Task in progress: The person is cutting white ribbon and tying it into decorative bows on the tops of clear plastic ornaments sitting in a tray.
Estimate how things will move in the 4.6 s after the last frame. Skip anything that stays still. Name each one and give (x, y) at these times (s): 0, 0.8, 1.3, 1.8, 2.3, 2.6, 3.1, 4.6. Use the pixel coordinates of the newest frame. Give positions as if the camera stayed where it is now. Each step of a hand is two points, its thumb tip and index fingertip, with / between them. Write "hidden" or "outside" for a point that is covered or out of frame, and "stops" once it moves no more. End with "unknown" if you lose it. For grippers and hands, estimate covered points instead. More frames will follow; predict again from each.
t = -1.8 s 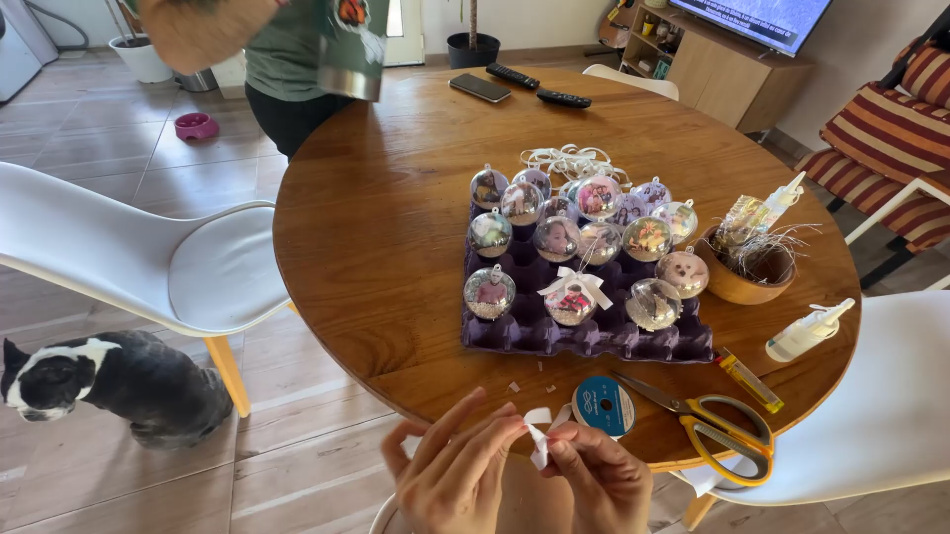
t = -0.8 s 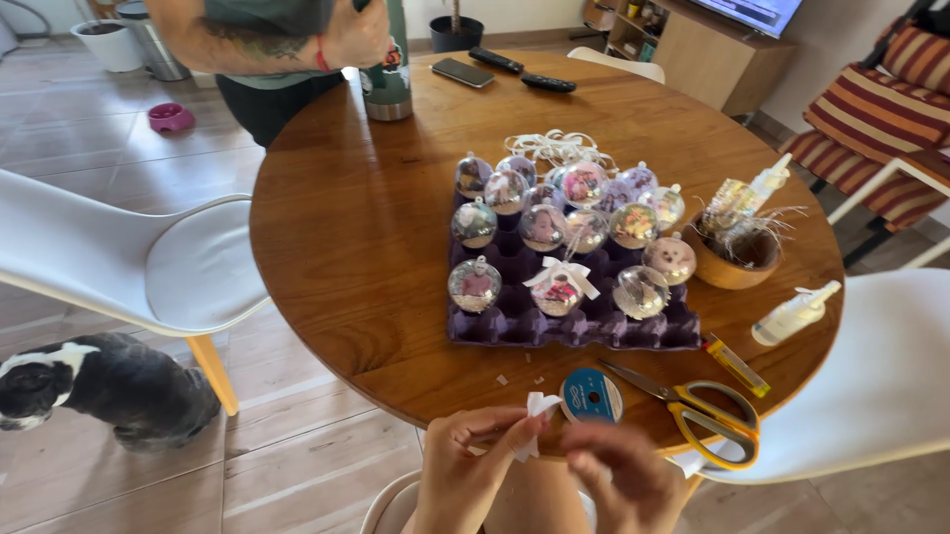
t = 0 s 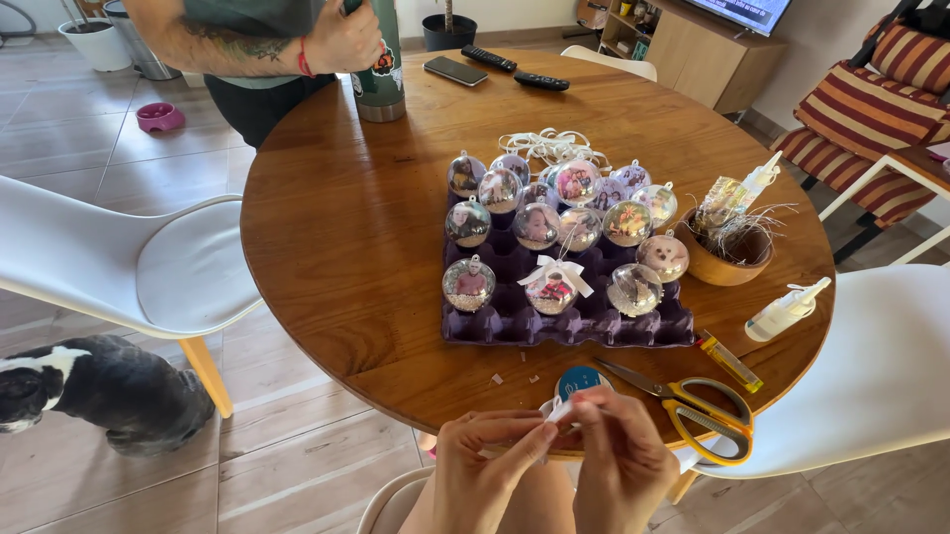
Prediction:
white ribbon piece: (561, 414) (569, 420) (573, 417) (570, 420) (472, 406) (483, 421) (483, 424) (466, 423)
blue spool of white ribbon: (582, 387) (582, 387) (582, 387) (582, 387) (598, 377) (594, 390) stops
yellow-handled scissors: (672, 399) (672, 399) (672, 399) (672, 399) (672, 399) (672, 399) (672, 399) (528, 524)
left hand: (556, 429)/(567, 426) (564, 425)/(571, 433) (571, 430)/(568, 430) (576, 438)/(574, 417) (470, 407)/(462, 371) (498, 429)/(482, 391) (472, 425)/(464, 421) (444, 413)/(446, 426)
right hand: (585, 400)/(578, 403) (599, 430)/(595, 428) (584, 442)/(601, 380) (585, 413)/(579, 413) (588, 406)/(586, 392) (496, 446)/(529, 411) (534, 467)/(549, 432) outside

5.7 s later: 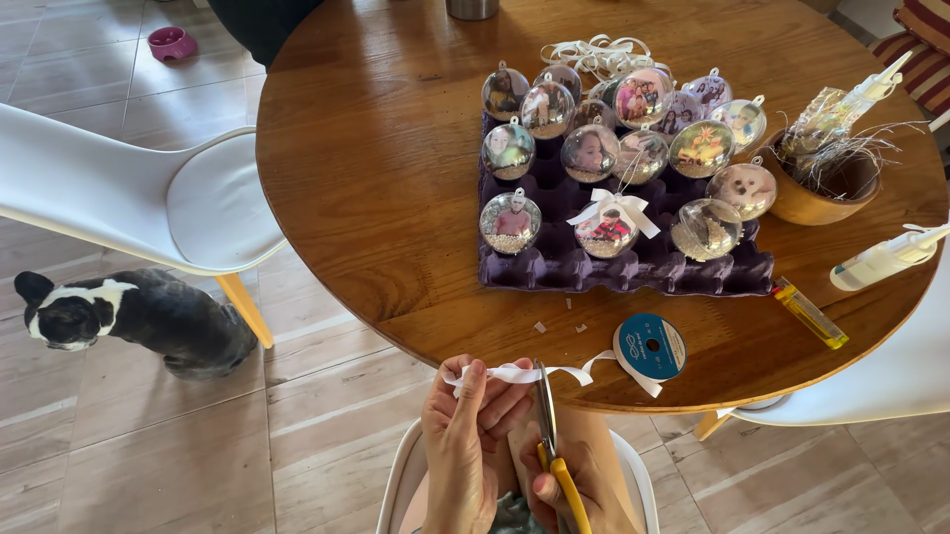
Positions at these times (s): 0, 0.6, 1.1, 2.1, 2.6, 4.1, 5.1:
white ribbon piece: (497, 374) (493, 377) (548, 430) (591, 451) (580, 512) (594, 472) (627, 526)
yellow-handled scissors: (551, 457) (647, 479) (762, 372) (767, 379) stops
left hand: (476, 360)/(480, 376) (477, 368)/(471, 375) (546, 426)/(532, 426) (470, 432)/(490, 430) (562, 495)/(556, 520) (604, 511)/(602, 491) outside/(632, 521)
right hand: (537, 479)/(539, 487) (627, 484)/(619, 444) (779, 399)/(777, 352) (751, 482)/(774, 468) (613, 521)/(582, 508) (609, 474)/(614, 456) outside/(682, 490)

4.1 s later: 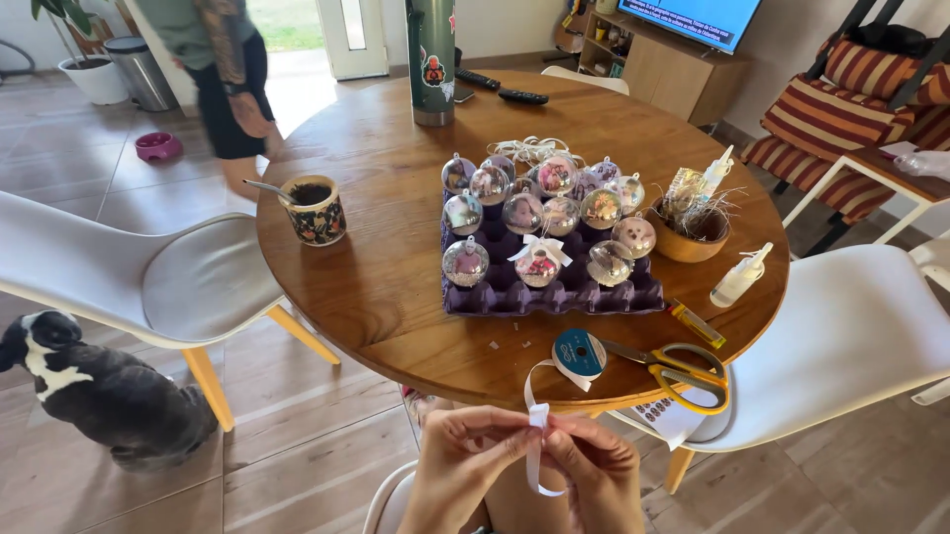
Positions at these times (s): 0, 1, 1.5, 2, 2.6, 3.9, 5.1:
white ribbon piece: (537, 424) (555, 436) (564, 435) (552, 422) (565, 421) (559, 425) (554, 425)
left hand: (541, 435)/(540, 424) (566, 444)/(558, 434) (579, 455)/(567, 433) (560, 429)/(554, 424) (557, 409)/(552, 412) (562, 447)/(568, 422) (555, 407)/(542, 397)
right hand: (553, 437)/(554, 420) (596, 443)/(588, 405) (565, 428)/(571, 424) (585, 427)/(634, 432) (575, 473)/(567, 460) (567, 454)/(574, 430) (565, 434)/(556, 433)

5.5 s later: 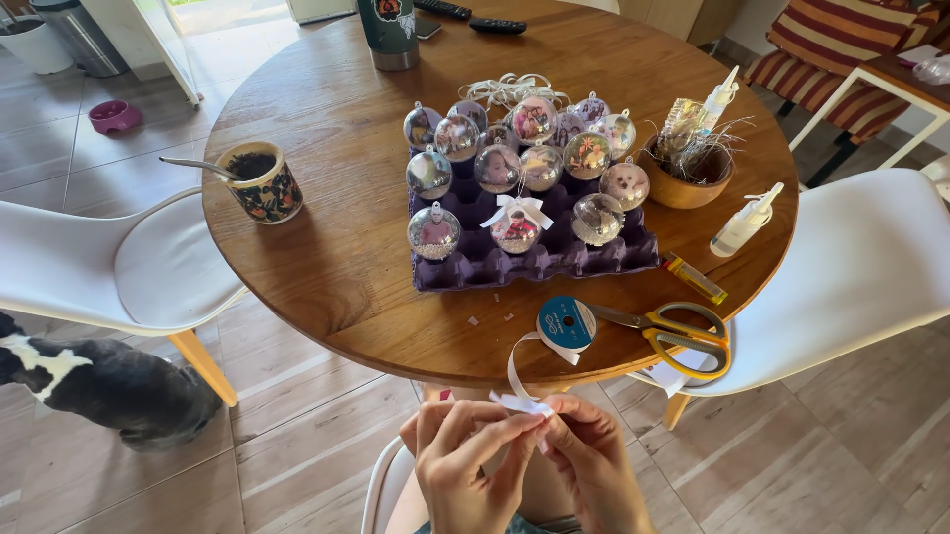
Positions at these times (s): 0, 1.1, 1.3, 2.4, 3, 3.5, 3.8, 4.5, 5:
white ribbon piece: (527, 406) (528, 413) (529, 429) (522, 436) (487, 397) (486, 407) (502, 412) (506, 396) (505, 420)
left hand: (540, 415)/(540, 418) (524, 410)/(525, 424) (532, 422)/(539, 425) (540, 441)/(525, 428) (507, 407)/(500, 411) (492, 408)/(486, 400) (495, 407)/(497, 405) (480, 408)/(482, 411) (490, 433)/(478, 424)
right hand: (549, 419)/(540, 408) (547, 424)/(553, 406) (554, 417)/(550, 410) (524, 407)/(518, 411) (508, 434)/(515, 413) (494, 434)/(503, 405) (503, 422)/(502, 408) (519, 424)/(519, 370) (507, 431)/(524, 410)

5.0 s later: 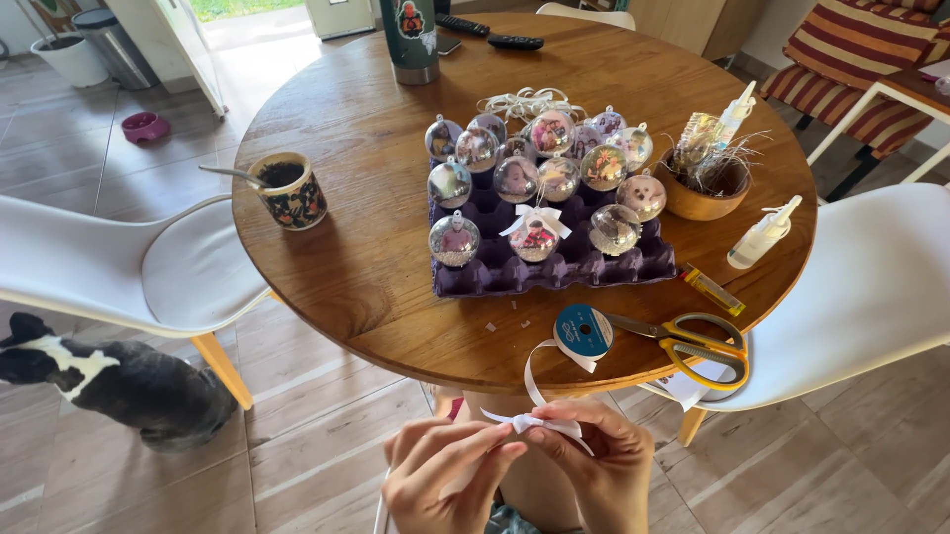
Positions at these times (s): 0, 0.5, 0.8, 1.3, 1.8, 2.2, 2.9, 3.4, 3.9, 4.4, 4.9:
white ribbon piece: (528, 424) (534, 426) (546, 434) (553, 435) (546, 443) (552, 429) (553, 437) (549, 441) (541, 455) (520, 441) (509, 438)
left hand: (515, 436)/(504, 427) (509, 427)/(510, 417) (502, 414)/(522, 423) (527, 433)/(521, 441) (517, 443)/(515, 459) (493, 434)/(500, 431) (516, 428)/(522, 435) (507, 433)/(514, 447) (494, 454)/(505, 453) (512, 448)/(513, 435) (485, 428)/(498, 433)
right hand: (529, 437)/(546, 416) (528, 442)/(548, 424) (530, 444)/(548, 429) (536, 447)/(547, 429) (530, 454)/(541, 445) (548, 437)/(556, 426) (546, 445)/(554, 431) (544, 452)/(552, 440) (534, 461)/(544, 451) (523, 460)/(535, 439) (526, 449)/(526, 431)

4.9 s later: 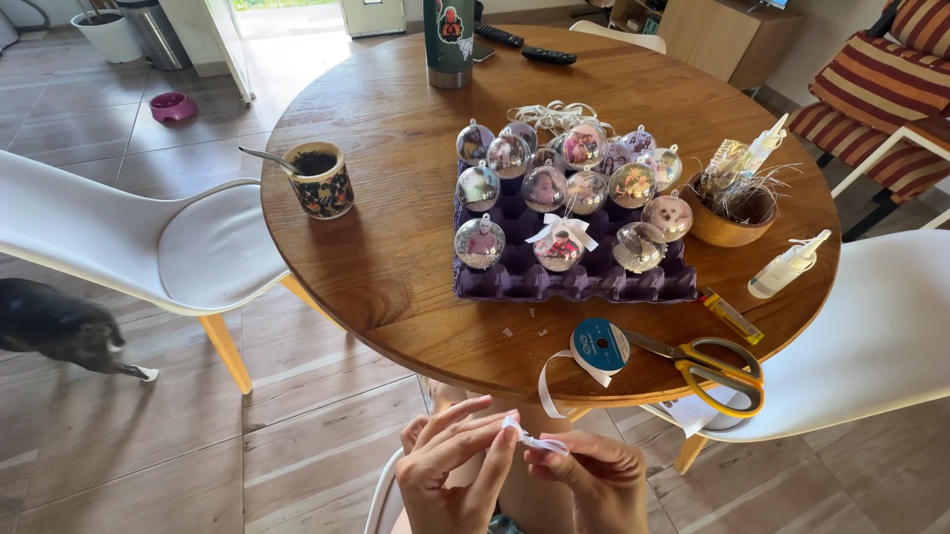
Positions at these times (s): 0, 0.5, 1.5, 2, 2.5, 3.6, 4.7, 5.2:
left hand: (511, 425)/(522, 432) (509, 425)/(518, 438) (512, 445)/(516, 444) (517, 446)/(522, 451) (531, 466)/(528, 448) (508, 432)/(500, 423) (516, 429)/(498, 421) (520, 429)/(505, 415)
right hand: (542, 453)/(543, 435) (555, 444)/(550, 434) (552, 467)/(539, 445) (534, 462)/(548, 441) (529, 458)/(573, 472) (525, 453)/(548, 423) (503, 469)/(550, 491) (506, 479)/(549, 499)

